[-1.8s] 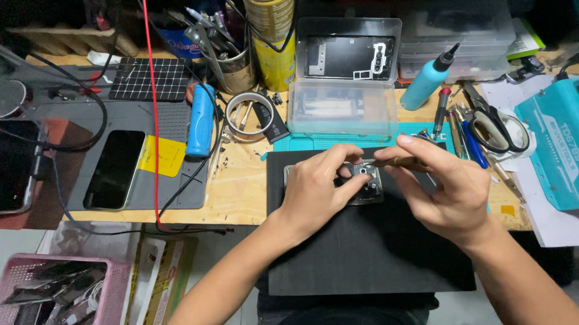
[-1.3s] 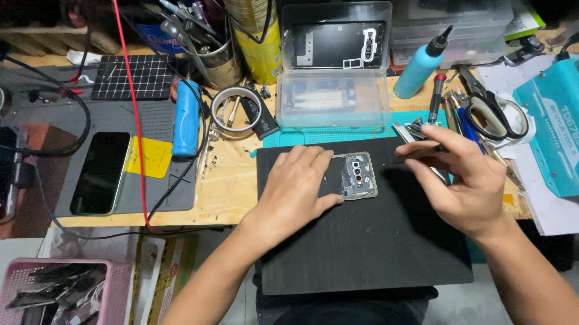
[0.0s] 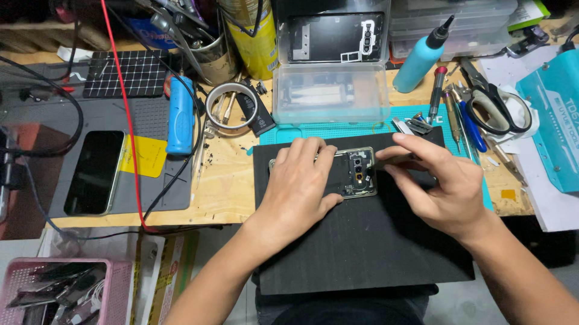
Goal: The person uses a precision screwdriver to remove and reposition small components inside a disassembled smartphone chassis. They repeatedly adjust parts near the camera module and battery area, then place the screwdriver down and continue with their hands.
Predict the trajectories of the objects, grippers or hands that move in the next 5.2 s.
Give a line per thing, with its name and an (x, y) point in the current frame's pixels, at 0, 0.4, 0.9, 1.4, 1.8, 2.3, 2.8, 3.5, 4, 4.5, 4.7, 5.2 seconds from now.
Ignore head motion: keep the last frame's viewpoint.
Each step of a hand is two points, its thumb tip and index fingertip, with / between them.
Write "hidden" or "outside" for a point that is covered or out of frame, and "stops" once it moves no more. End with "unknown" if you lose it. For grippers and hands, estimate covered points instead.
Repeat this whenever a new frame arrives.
bronze precision screwdriver: (402, 160) (394, 159) (379, 142) (377, 140) (381, 141) (381, 140) (377, 141) (372, 145) (374, 144) (401, 160) (401, 163) (440, 132)
left hand: (337, 201)/(334, 150) (337, 201)/(333, 150) (334, 197)/(327, 154) (332, 195)/(334, 184) (330, 199)/(336, 173) (330, 194)/(333, 184) (332, 193)/(333, 186) (333, 193)/(332, 188) (332, 195)/(335, 180) (338, 194)/(332, 183) (337, 197)/(332, 183) (334, 190)/(331, 176)
right hand: (391, 167)/(399, 133) (387, 167)/(387, 134) (372, 157)/(368, 119) (367, 158)/(371, 116) (366, 147)/(375, 116) (367, 149)/(372, 118) (372, 152)/(364, 121) (374, 156)/(363, 125) (374, 158)/(368, 122) (395, 173)/(405, 129) (395, 175)/(404, 133) (432, 142)/(439, 126)

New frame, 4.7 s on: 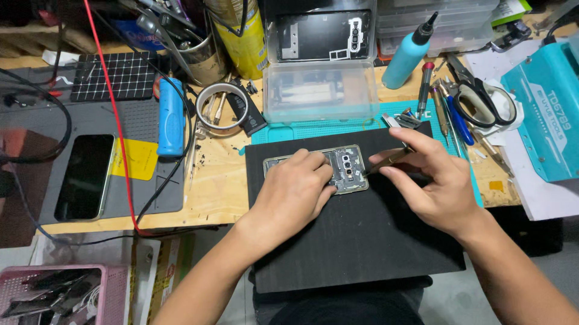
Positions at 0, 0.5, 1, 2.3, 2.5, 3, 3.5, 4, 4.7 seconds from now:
bronze precision screwdriver: (392, 158) (429, 126) (422, 89) (418, 118) (397, 115) (377, 140) (427, 108) (415, 124) (410, 128)
left hand: (331, 194)/(325, 180) (327, 187)/(324, 174) (331, 185)/(326, 173) (350, 150)/(344, 148) (350, 149)/(344, 148) (360, 151)/(354, 155) (360, 148)/(358, 144) (356, 146)/(354, 138) (349, 148)/(349, 139)
right hand: (387, 171)/(394, 128) (422, 137)/(428, 121) (410, 102)/(411, 95) (399, 128)/(411, 112) (386, 136)/(377, 130) (373, 149)/(372, 144) (421, 116)/(432, 123) (416, 116)/(398, 124) (389, 140)/(447, 79)

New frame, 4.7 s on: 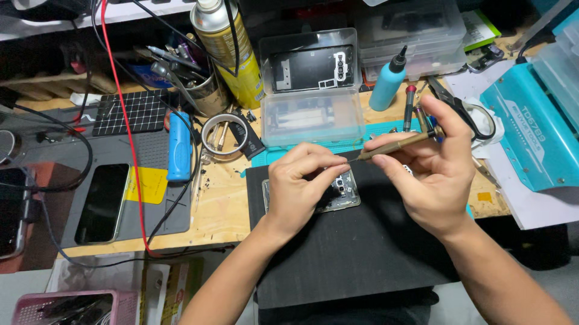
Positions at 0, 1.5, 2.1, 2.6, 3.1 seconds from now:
bronze precision screwdriver: (398, 145) (402, 167) (435, 161) (439, 157) (443, 155)
opened smartphone chassis: (311, 191) (315, 191) (316, 191) (326, 187) (323, 188)
left hand: (344, 166)/(343, 159) (332, 216)/(324, 162) (330, 220)/(330, 164) (347, 214)/(367, 177) (369, 239)/(369, 214)
right hand: (380, 158)/(426, 100) (392, 177)/(405, 132) (419, 170)/(458, 130) (421, 164)/(469, 122) (421, 164)/(476, 124)

